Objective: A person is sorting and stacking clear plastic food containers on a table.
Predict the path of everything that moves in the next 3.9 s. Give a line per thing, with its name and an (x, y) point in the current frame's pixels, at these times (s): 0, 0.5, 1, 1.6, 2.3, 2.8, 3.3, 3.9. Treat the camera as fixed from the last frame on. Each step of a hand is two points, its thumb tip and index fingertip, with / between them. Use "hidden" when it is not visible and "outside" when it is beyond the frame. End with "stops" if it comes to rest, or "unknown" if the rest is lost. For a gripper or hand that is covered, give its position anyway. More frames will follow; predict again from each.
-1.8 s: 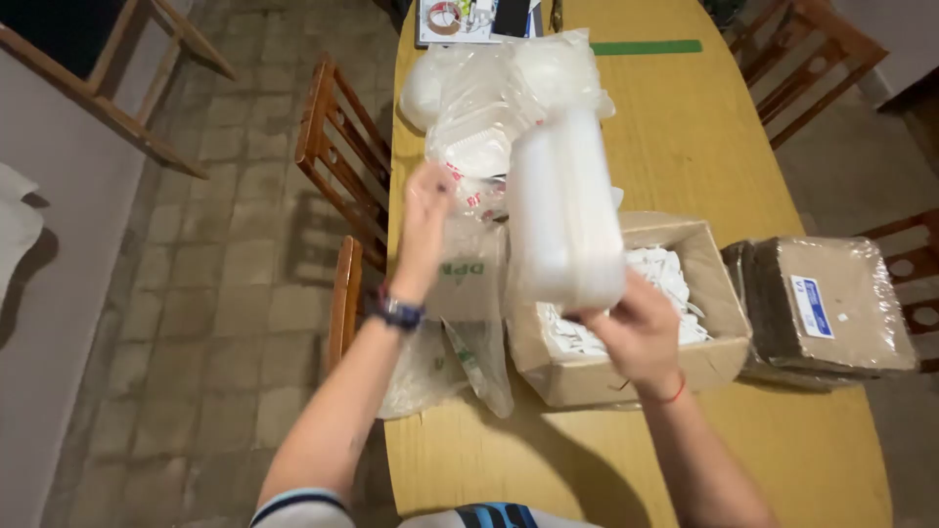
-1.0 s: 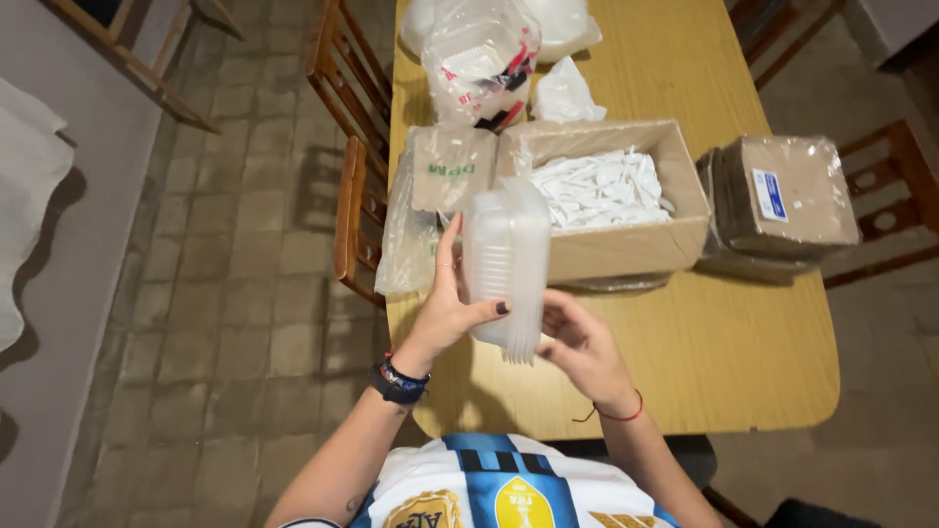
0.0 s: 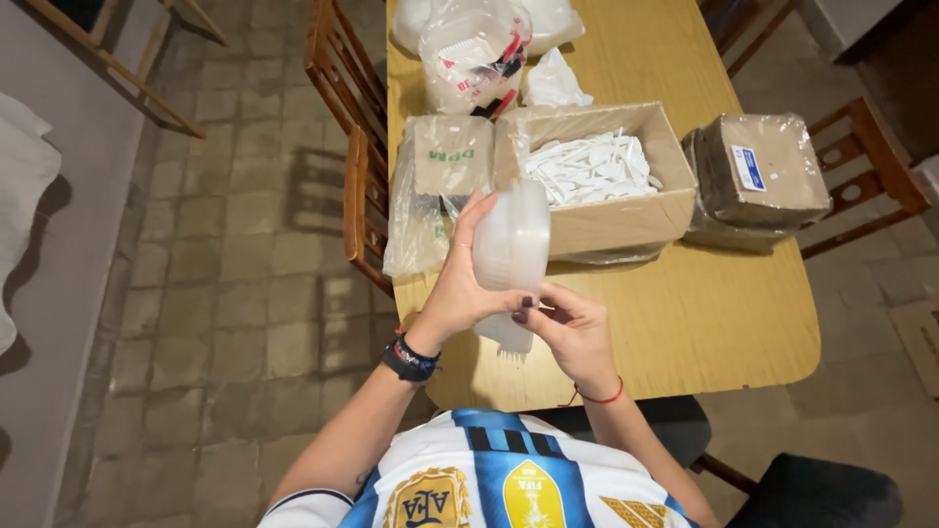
stack of clear plastic containers: (512, 261) (505, 260) (507, 258) (505, 253) (505, 243) (512, 245) stops
left hand: (531, 302)/(488, 195) (523, 285)/(482, 200) (524, 281)/(481, 197) (523, 279)/(479, 195) (529, 276)/(477, 193) (533, 276)/(484, 193) (536, 279)/(485, 197) (535, 270)/(488, 187)
right hand: (526, 310)/(522, 280) (525, 303)/(517, 280) (529, 302)/(525, 275) (533, 292)/(527, 271) (535, 279)/(540, 263) (544, 279)/(548, 266) (552, 281)/(554, 267) (531, 290)/(524, 276)

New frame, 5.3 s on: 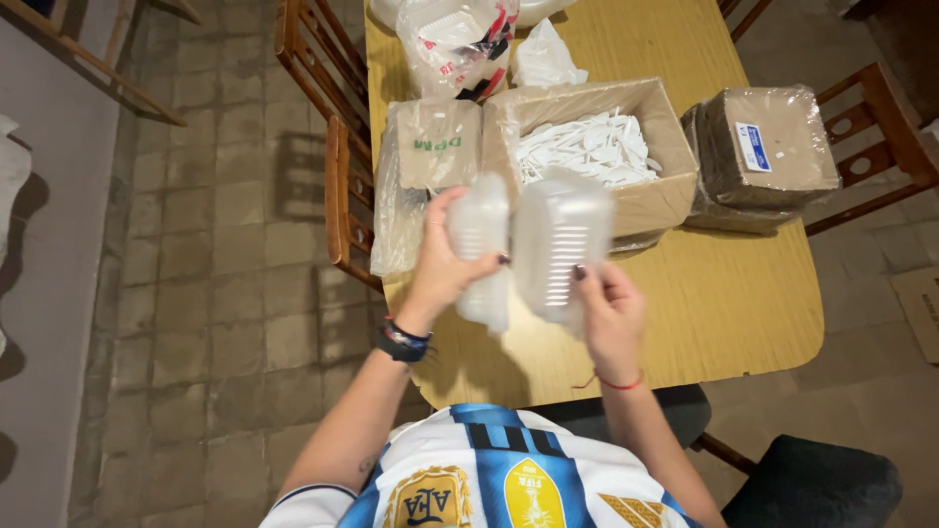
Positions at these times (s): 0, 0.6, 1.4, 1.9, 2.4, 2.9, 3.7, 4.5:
stack of clear plastic containers: (480, 249) (490, 272) (501, 275) (498, 272) (503, 274) (504, 273) (501, 275) (460, 273)
small stack of clear plastic containers: (563, 246) (651, 293) (666, 299) stops
left hand: (500, 259)/(463, 190) (457, 256)/(459, 210) (503, 276)/(476, 213) (520, 288)/(479, 212) (518, 288)/(483, 211) (518, 286)/(481, 211) (520, 285)/(480, 210) (435, 267)/(425, 223)
right hand: (582, 275)/(571, 269) (617, 305)/(618, 306) (547, 304)/(546, 278) (517, 309)/(510, 294) (527, 305)/(516, 293) (530, 299)/(518, 291) (530, 296)/(518, 289) (603, 278)/(612, 268)

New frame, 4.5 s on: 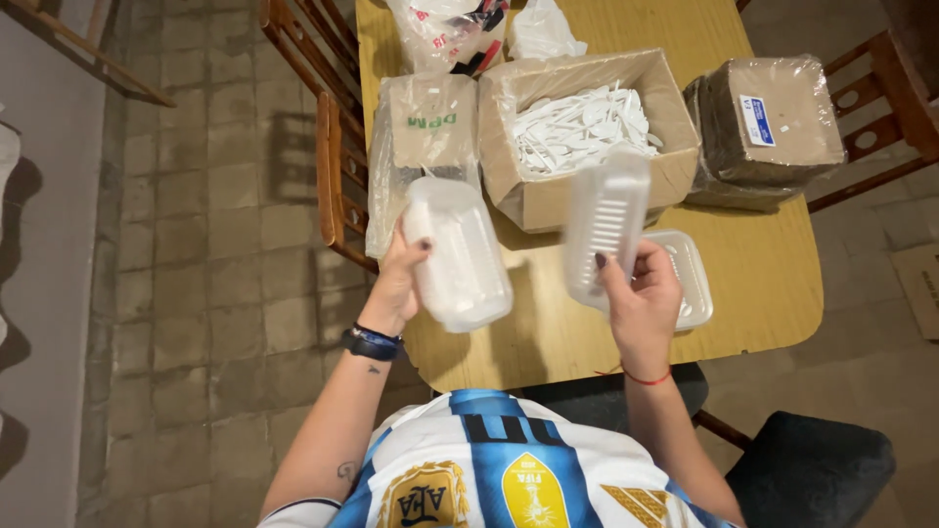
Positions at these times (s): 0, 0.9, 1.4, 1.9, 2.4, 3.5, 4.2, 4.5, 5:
stack of clear plastic containers: (456, 254) (449, 273) (472, 274) (486, 251) (518, 229) (527, 241) (538, 237) (663, 241) (639, 262)
small stack of clear plastic containers: (606, 227) (627, 272) (660, 272) (665, 286) stops
clear plastic container: hidden hidden hidden hidden hidden hidden (489, 244) (497, 257) (479, 305)
left hand: (430, 247)/(419, 202) (393, 255)/(431, 243) (445, 272)/(439, 221) (489, 269)/(435, 193) (506, 276)/(503, 271) (493, 270)/(491, 275) (469, 258)/(467, 263) (425, 245)/(432, 247) (432, 277)/(437, 275)
right hand: (605, 256)/(614, 246) (595, 287)/(595, 283) (585, 272)/(607, 255) (514, 311)/(511, 283) (516, 310)/(522, 288) (504, 309)/(509, 291) (550, 295)/(548, 278) (686, 273)/(684, 259) (671, 274)/(672, 258)

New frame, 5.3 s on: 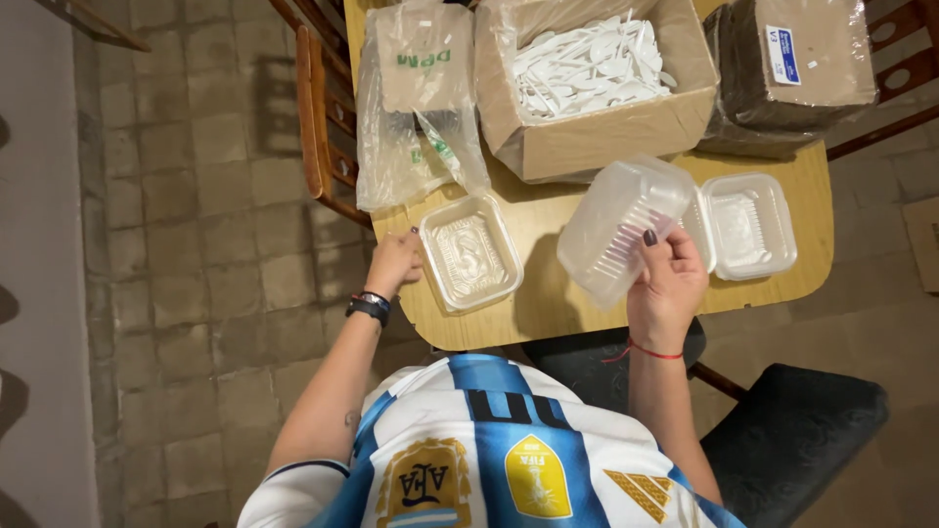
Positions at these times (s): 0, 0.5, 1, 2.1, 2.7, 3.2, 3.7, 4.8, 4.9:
stack of clear plastic containers: (624, 230) (592, 248) (565, 216) (567, 206) (553, 177) (559, 173) (568, 189) (734, 228) (717, 235)
clear plastic container: (469, 254) (449, 252) stops
left hand: (416, 229)/(423, 245) (420, 266)/(414, 279) (539, 273)/(540, 258) (540, 259)/(539, 254) (540, 248)/(530, 237) (540, 240)/(529, 238) (539, 249)/(528, 245) (512, 248)/(516, 251) (517, 244)/(519, 260)
right hand: (651, 237)/(656, 218) (613, 249)/(619, 230) (572, 263)/(583, 215) (570, 252)/(578, 210) (551, 237)/(560, 202) (555, 233)/(563, 202) (557, 247)/(569, 219) (735, 255)/(756, 241) (719, 257)/(738, 244)

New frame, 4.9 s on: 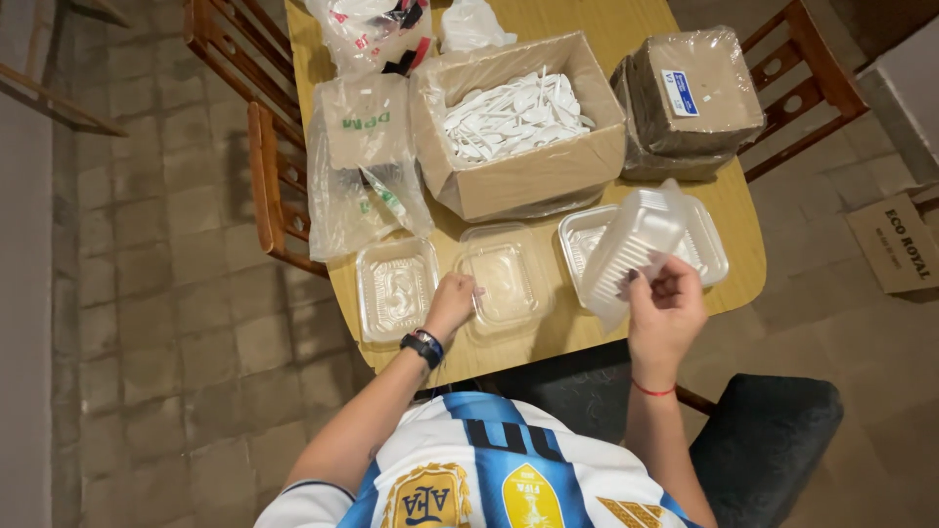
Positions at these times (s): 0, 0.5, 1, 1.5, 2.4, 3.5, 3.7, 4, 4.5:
stack of clear plastic containers: (634, 252) (567, 253) (507, 246) (506, 237) (501, 219) (489, 224) (488, 228) (496, 217) (616, 196)
clear plastic container: hidden hidden hidden hidden hidden hidden hidden (465, 239) (513, 265)
left hand: (473, 279)/(476, 295) (488, 276)/(486, 274) (507, 281)/(504, 275) (502, 276)/(498, 273) (491, 271)/(481, 266) (444, 245)/(445, 246) (447, 245)/(448, 248) (439, 240)/(442, 248) (471, 276)/(472, 284)
right hand: (638, 272)/(652, 259) (573, 270)/(583, 245) (527, 261)/(519, 236) (520, 260)/(515, 234) (498, 262)/(494, 243) (479, 317)/(477, 291) (485, 315)/(481, 296) (516, 286)/(508, 273) (634, 254)/(634, 243)

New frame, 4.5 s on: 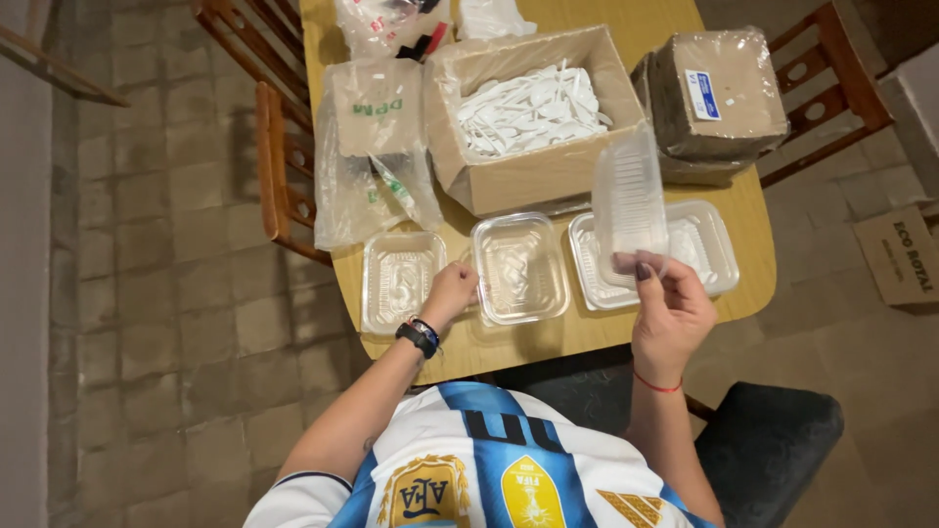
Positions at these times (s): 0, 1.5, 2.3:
stack of clear plastic containers: (631, 205) (396, 281) (437, 270)
left hand: (476, 275)/(476, 283) (374, 312)/(370, 277) (406, 301)/(398, 245)
right hand: (646, 267)/(647, 255) (538, 179)/(532, 144) (536, 259)/(532, 256)

